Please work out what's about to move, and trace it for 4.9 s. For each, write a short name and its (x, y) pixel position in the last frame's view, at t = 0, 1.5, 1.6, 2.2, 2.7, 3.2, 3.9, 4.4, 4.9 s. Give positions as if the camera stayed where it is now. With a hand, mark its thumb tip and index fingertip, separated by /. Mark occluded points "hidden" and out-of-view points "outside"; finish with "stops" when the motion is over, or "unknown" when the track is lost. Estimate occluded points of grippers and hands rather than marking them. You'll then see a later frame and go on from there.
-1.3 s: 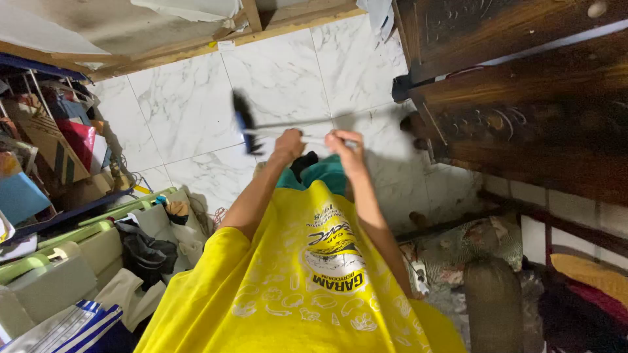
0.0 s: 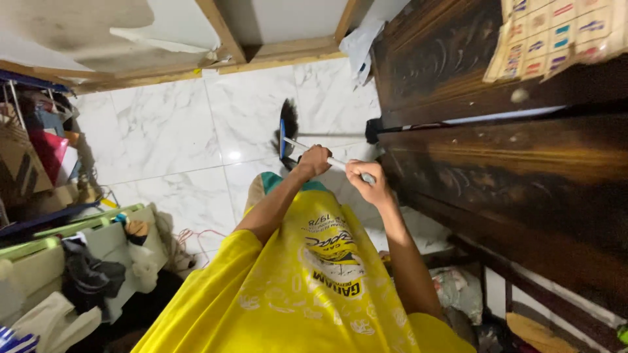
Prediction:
broom with white handle and blue head: (302, 148) (291, 135) (288, 133) (226, 143) (225, 138) (259, 126) (269, 142) (260, 148) (310, 142)
left hand: (330, 163)/(329, 160) (319, 149)/(316, 148) (319, 146)/(316, 147) (258, 157)/(261, 155) (261, 152)/(263, 145) (294, 140)/(290, 141) (301, 162)/(299, 158) (291, 164)/(290, 159) (336, 157)/(336, 155)
right hand: (349, 174)/(355, 179) (322, 163)/(327, 171) (325, 156)/(325, 162) (273, 162)/(272, 165) (260, 152)/(259, 156) (274, 153)/(282, 161) (319, 161)/(317, 169) (330, 165)/(323, 164) (369, 164)/(365, 170)

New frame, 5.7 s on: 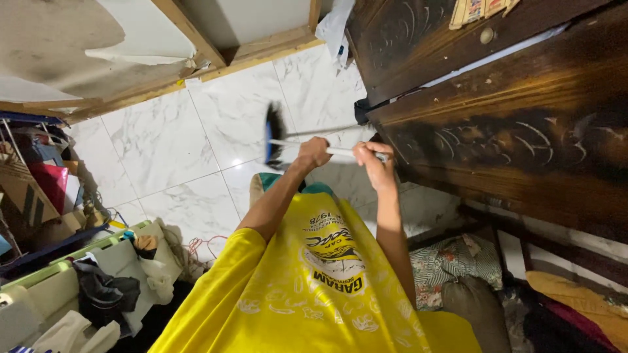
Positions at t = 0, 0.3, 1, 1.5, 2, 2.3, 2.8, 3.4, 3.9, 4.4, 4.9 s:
broom with white handle and blue head: (293, 145) (260, 158) (250, 159) (275, 144) (262, 154) (265, 146) (251, 166) (221, 180) (234, 158) (236, 164) (225, 164)
left hand: (330, 152)/(326, 153) (295, 164)/(292, 162) (288, 163)/(285, 162) (314, 149)/(308, 150) (294, 160)/(289, 160) (300, 146)/(297, 146) (286, 170)/(284, 169) (257, 173)/(255, 173) (275, 149)/(273, 152) (269, 160)/(269, 156) (265, 161)/(264, 160)
right hand: (361, 148)/(362, 160) (320, 162)/(316, 166) (314, 155)/(314, 164) (337, 151)/(342, 164) (295, 164)/(301, 174) (312, 141)/(318, 154) (289, 165)/(291, 172) (260, 170)/(266, 179) (273, 148)/(284, 157) (267, 159)/(269, 161) (278, 151)/(275, 152)

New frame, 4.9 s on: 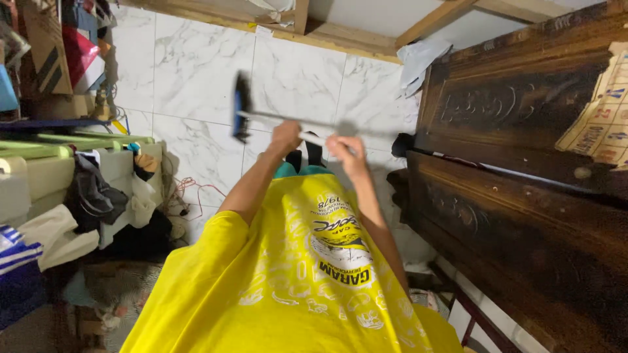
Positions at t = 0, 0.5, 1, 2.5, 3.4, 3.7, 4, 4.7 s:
broom with white handle and blue head: (267, 126) (329, 111) (294, 119) (326, 116) (342, 125) (333, 114) (297, 111) (281, 113)
left hand: (299, 139)/(297, 138) (356, 131)/(348, 129) (325, 134)/(318, 134) (338, 140)/(338, 138) (350, 150)/(350, 145) (354, 143)/(351, 137) (315, 132)/(315, 128) (312, 135)/(306, 130)
right hand: (335, 143)/(330, 142) (377, 148)/(374, 149) (356, 145)/(351, 152) (385, 160)/(384, 161) (386, 170)/(384, 174) (417, 157)/(414, 170) (366, 144)/(363, 154) (351, 138)/(343, 140)

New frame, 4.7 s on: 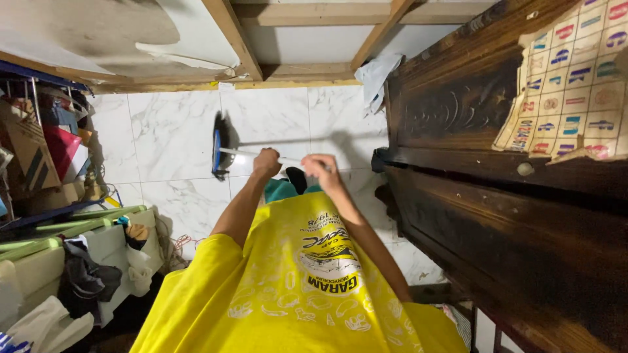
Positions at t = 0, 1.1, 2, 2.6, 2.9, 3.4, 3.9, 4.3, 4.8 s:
broom with white handle and blue head: (246, 154) (271, 152) (258, 147) (245, 158) (208, 170) (230, 160) (196, 184) (187, 186) (185, 209)
left hand: (286, 165)/(280, 161) (304, 158)/(301, 156) (292, 150)/(289, 148) (281, 160)/(278, 159) (254, 168)/(251, 166) (270, 161)/(268, 156) (241, 186)/(238, 183) (240, 177)/(241, 172) (226, 189)/(225, 193)
right hand: (310, 162)/(304, 166) (319, 160)/(322, 166) (310, 144)/(312, 155) (284, 161)/(287, 165) (268, 162)/(271, 171) (283, 156)/(280, 158) (242, 189)/(249, 196) (222, 175)/(240, 181) (216, 192)/(220, 194)

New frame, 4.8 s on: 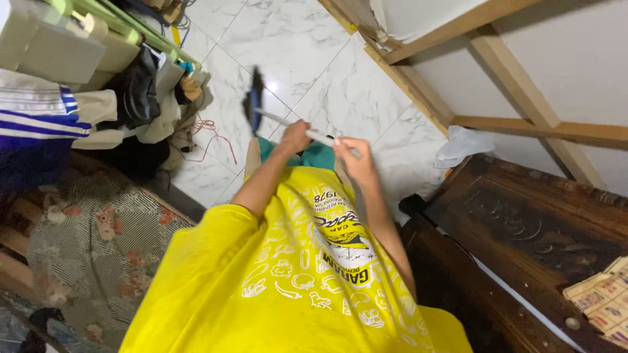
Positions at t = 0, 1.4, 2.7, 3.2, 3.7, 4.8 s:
broom with white handle and blue head: (282, 121) (249, 134) (317, 108) (354, 136) (356, 127) (414, 176)
left hand: (316, 134)/(309, 134) (286, 143)/(285, 139) (339, 139)/(338, 134) (362, 167)/(362, 162) (355, 159)/(357, 151) (402, 207)/(411, 193)
right hand: (339, 144)/(337, 148) (323, 139)/(332, 155) (395, 169)/(388, 174) (417, 203)/(412, 210) (409, 204)/(402, 215) (452, 258)/(442, 255)

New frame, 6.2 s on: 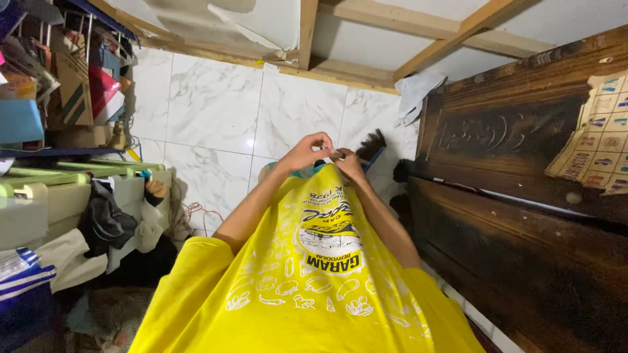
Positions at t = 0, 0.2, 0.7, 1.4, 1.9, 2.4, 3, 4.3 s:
broom with white handle and blue head: (345, 157) (352, 158) (347, 160) (333, 149) (327, 148) (312, 140) (341, 155) (349, 168)
left hand: (332, 149)/(329, 148) (337, 152)/(338, 154) (310, 145)/(306, 155) (289, 146)/(293, 160) (284, 150)/(282, 163) (294, 140)/(295, 149) (299, 136)/(291, 154) (299, 124)/(290, 140)
right hand: (333, 156)/(335, 151) (337, 154)/(340, 150) (317, 159)/(329, 151) (314, 160)/(317, 147) (309, 156)/(306, 152) (303, 147)/(300, 147) (324, 157)/(321, 151) (320, 160)/(326, 155)

